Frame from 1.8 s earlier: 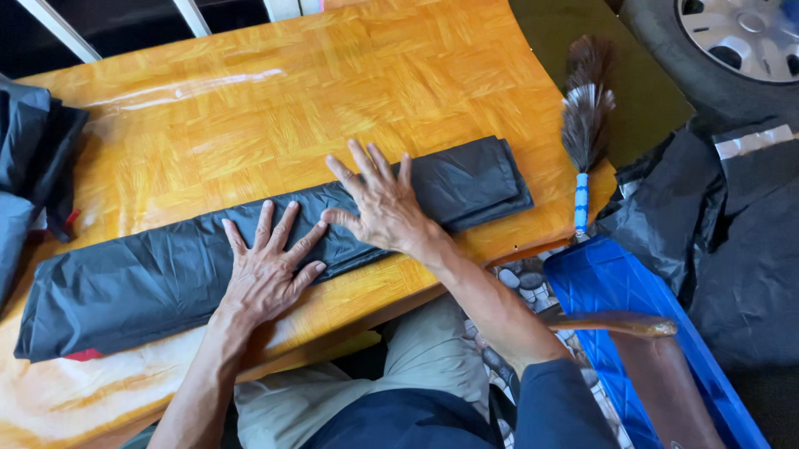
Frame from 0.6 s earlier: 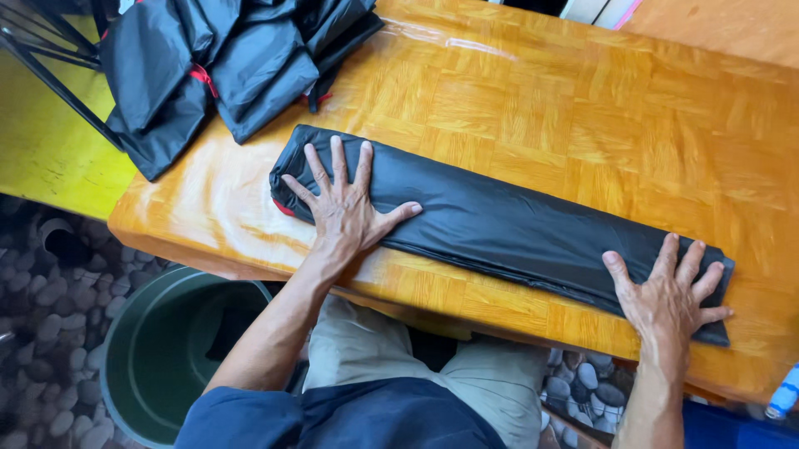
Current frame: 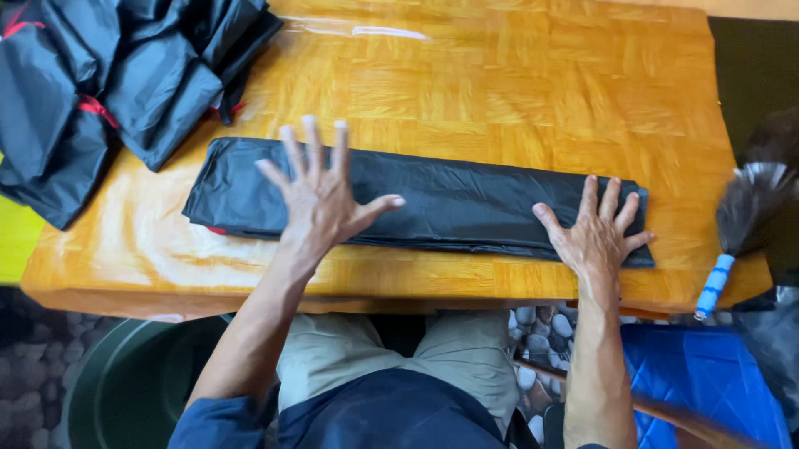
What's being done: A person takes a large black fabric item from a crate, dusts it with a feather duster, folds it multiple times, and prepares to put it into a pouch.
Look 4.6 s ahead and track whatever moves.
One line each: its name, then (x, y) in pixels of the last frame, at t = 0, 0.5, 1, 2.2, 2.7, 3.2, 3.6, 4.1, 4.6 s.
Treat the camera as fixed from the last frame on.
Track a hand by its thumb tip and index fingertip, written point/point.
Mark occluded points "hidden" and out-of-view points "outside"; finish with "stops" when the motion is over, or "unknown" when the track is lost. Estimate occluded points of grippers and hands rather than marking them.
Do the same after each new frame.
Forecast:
folded black fabric with a red patch: (424, 203) (419, 200) (403, 202) (402, 202) (397, 202) (405, 200) (423, 202) (415, 199) (416, 197)
left hand: (404, 209)/(347, 135) (461, 245)/(467, 187) (459, 245)/(461, 184) (458, 243)/(468, 190) (457, 245)/(472, 198) (457, 246)/(472, 201) (447, 235)/(439, 168) (319, 186)/(267, 135) (326, 189)/(279, 132)
right hand: (541, 211)/(595, 185) (520, 191)/(569, 166) (493, 201)/(526, 170) (631, 184)/(641, 178) (608, 179)/(636, 171) (507, 195)/(539, 166) (528, 196)/(579, 173) stops

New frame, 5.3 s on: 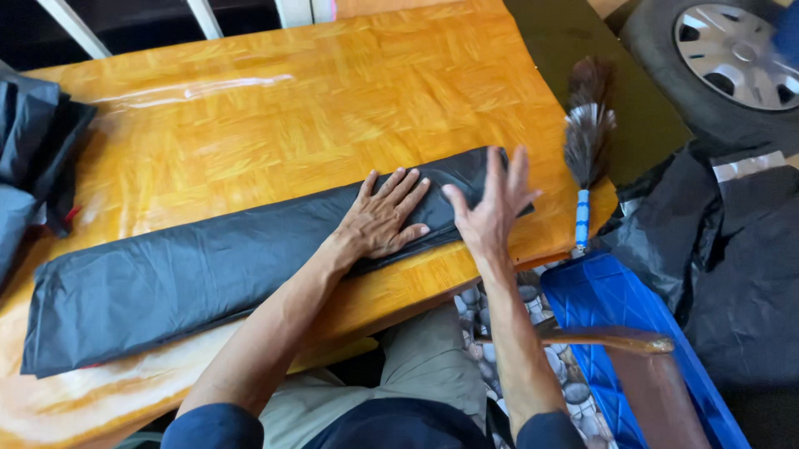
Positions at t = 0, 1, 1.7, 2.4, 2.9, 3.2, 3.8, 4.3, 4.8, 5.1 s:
folded black fabric with a red patch: (290, 249) (286, 244) (270, 253) (254, 259) (249, 258) (246, 261) (250, 258) (253, 256) (249, 259) (245, 261)
left hand: (429, 237)/(428, 188) (431, 244)/(442, 192) (431, 238)/(436, 182) (405, 189)/(410, 165) (392, 179)/(405, 160) (367, 160)/(377, 140) (382, 225)/(398, 204) (386, 231)/(398, 208) stops
right hand: (449, 198)/(496, 156) (446, 207)/(480, 186) (464, 212)/(468, 201) (441, 264)/(422, 213) (391, 214)/(398, 176) (389, 216)/(393, 181) (395, 215)/(388, 180) (396, 223)/(401, 177) (446, 212)/(471, 194) (396, 221)/(429, 201)

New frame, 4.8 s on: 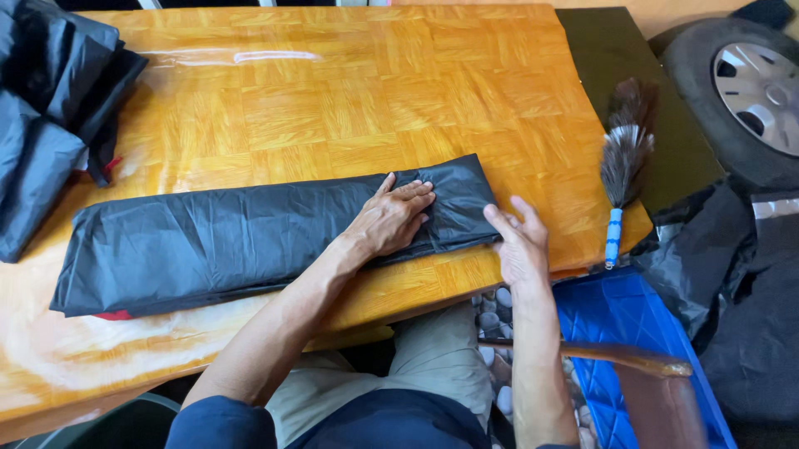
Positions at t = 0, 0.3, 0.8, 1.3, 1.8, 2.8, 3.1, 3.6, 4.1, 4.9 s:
folded black fabric with a red patch: (285, 234) (282, 236) (280, 233) (278, 234) (253, 242) (252, 242) (279, 217) stops
left hand: (426, 225)/(436, 204) (424, 225)/(435, 202) (426, 224)/(437, 203) (418, 220)/(426, 197) (393, 173)/(377, 163) (391, 282)/(373, 228) (405, 272)/(393, 224) (397, 242)/(385, 220) (399, 241)/(396, 213) (399, 244)/(391, 215)
right hand: (486, 215)/(510, 201) (439, 218)/(472, 202) (427, 210)/(459, 198) (436, 226)/(458, 220) (423, 257)/(398, 217) (435, 261)/(394, 216) (445, 252)/(410, 207) (440, 254)/(402, 214) (395, 187)/(390, 162) (388, 190)/(387, 164)

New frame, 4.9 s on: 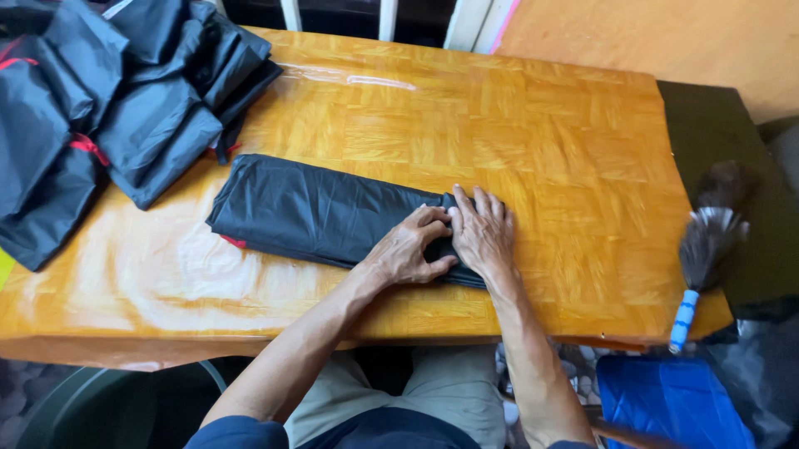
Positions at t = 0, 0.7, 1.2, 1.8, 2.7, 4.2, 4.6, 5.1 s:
folded black fabric with a red patch: (357, 218) (359, 218) (356, 220) (366, 224) (382, 221) (428, 234) stops
left hand: (456, 270)/(454, 241) (457, 269)/(453, 241) (432, 240)/(423, 232) (341, 223)/(311, 237) (350, 238)/(354, 230) (448, 241)/(451, 202) (451, 256)/(457, 214) (460, 296)/(449, 203)
right hand: (455, 217)/(459, 193) (455, 223)/(452, 196) (448, 217)/(446, 194) (448, 215)/(448, 195) (450, 217)/(449, 197) (493, 207)/(490, 199) (476, 206)/(478, 191) (456, 206)/(457, 190)

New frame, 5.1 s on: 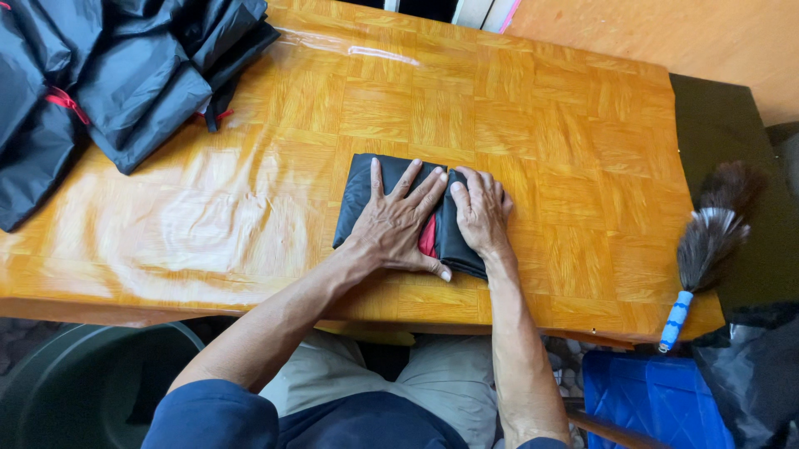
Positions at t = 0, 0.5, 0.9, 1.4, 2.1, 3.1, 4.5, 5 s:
folded black fabric with a red patch: (422, 215) (422, 214) (423, 216) (421, 216) (419, 218) (424, 216) (416, 203) (411, 203)
left hand: (454, 283)/(448, 186) (451, 248)/(451, 194) (448, 245)/(451, 196) (442, 240)/(450, 198) (446, 247)/(450, 199) (449, 243)/(451, 198) (421, 230)/(433, 201) (407, 250)/(416, 215)
right hand: (456, 190)/(458, 174) (455, 201)/(462, 172) (450, 228)/(457, 198) (445, 218)/(455, 186) (443, 226)/(452, 197) (454, 220)/(462, 192) (423, 239)/(456, 202) (417, 238)/(431, 195)

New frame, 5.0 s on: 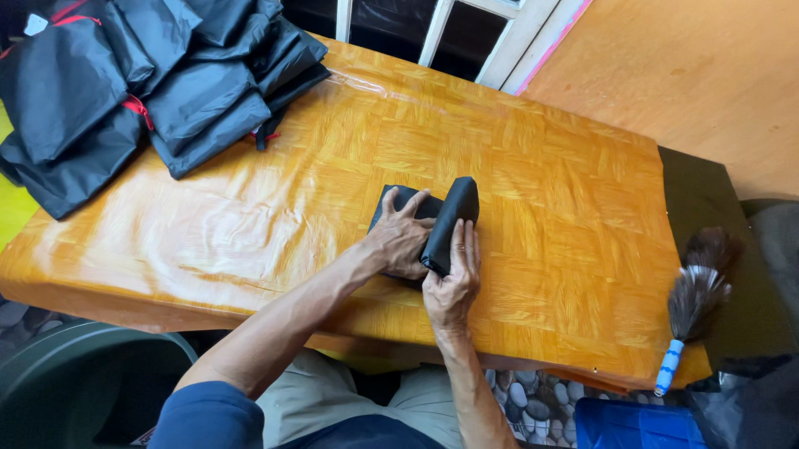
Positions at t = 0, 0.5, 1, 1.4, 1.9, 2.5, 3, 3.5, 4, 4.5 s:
folded black fabric with a red patch: (439, 232) (435, 232) (419, 229) (410, 225) (401, 226) (441, 253) (443, 254) (424, 251) (429, 251) (475, 246)
left hand: (431, 275)/(440, 244) (420, 268)/(433, 245) (413, 252)/(425, 238) (407, 229)/(393, 202) (413, 199)/(373, 195) (442, 261)/(426, 217) (424, 290)/(406, 247) (429, 271)/(402, 256) (427, 265)/(408, 250) (430, 267)/(407, 260)
right hand: (443, 265)/(462, 226) (428, 264)/(456, 230) (418, 267)/(430, 229) (419, 276)/(413, 229) (386, 284)/(395, 234) (499, 250)/(470, 223) (459, 287)/(475, 252) (391, 275)/(432, 248) (398, 275)/(412, 247) (375, 232)/(409, 244)

